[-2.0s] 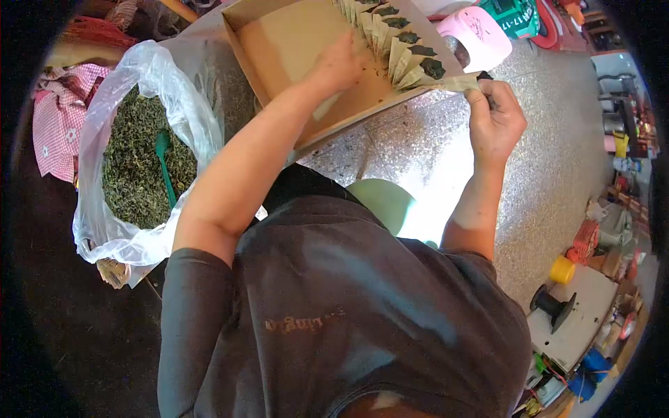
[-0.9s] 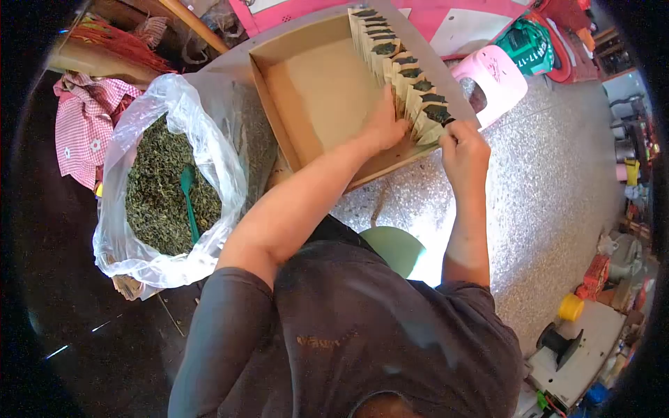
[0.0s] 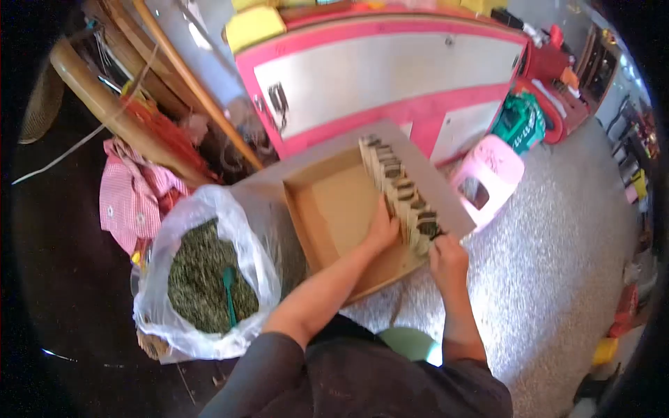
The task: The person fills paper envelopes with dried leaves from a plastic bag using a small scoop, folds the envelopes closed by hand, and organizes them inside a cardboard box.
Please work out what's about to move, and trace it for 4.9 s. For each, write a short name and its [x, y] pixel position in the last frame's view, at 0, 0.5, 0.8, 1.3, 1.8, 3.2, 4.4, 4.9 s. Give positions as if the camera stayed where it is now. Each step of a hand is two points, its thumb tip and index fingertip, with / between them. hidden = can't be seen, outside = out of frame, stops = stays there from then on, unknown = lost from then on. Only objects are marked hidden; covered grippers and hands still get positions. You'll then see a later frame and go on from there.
right hand: [433, 247]/[436, 247] [436, 252]/[438, 247] [437, 253]/[438, 245] [441, 252]/[443, 239] [436, 251]/[437, 246] [305, 312]/[301, 310] [301, 311]/[299, 309] [297, 314]/[295, 312]

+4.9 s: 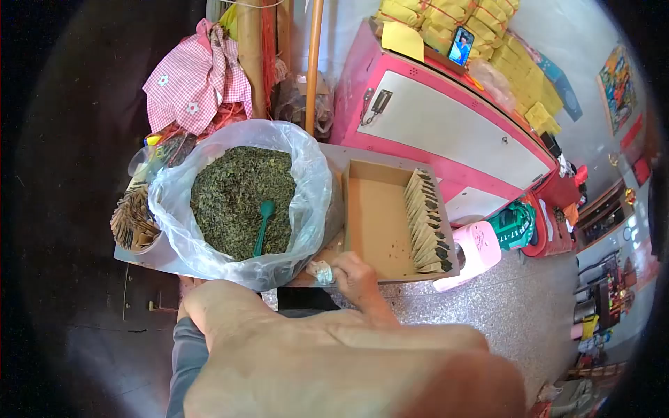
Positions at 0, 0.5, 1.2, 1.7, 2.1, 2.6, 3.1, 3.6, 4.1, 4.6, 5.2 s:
left hand: [441, 410]/outside [280, 301]/[264, 275] unknown
right hand: [336, 268]/[335, 266] [308, 265]/[307, 263] [306, 263]/[304, 262] [312, 272]/[310, 270] [304, 283]/[303, 280] [307, 277]/[305, 272] [305, 270]/[305, 268] [293, 270]/[290, 269] [289, 272]/[286, 270] [291, 273]/[287, 271] [296, 268]/[295, 265]

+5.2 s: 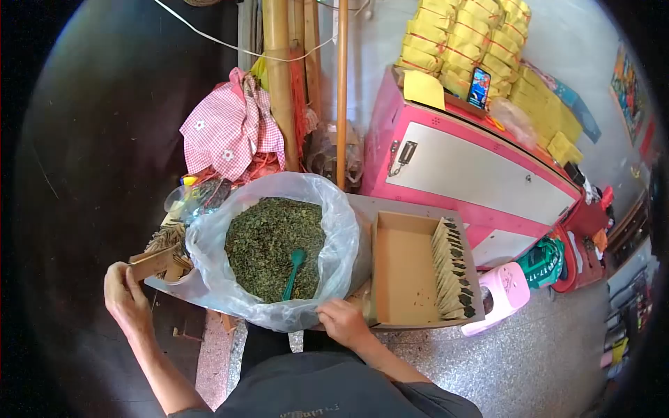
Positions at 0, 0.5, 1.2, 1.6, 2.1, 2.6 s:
empty brown paper envelope: [153, 263] [296, 283] [325, 268] [321, 270] stops
left hand: [128, 269]/[129, 269] [286, 287]/[284, 286] [310, 280]/[310, 277] [308, 280]/[314, 284] [315, 291]/[325, 292] [313, 283]/[323, 279]
right hand: [322, 314]/[321, 311] [309, 290]/[308, 280] [336, 259]/[337, 265] [333, 261]/[333, 252] [329, 269]/[332, 251] [332, 271]/[333, 252]

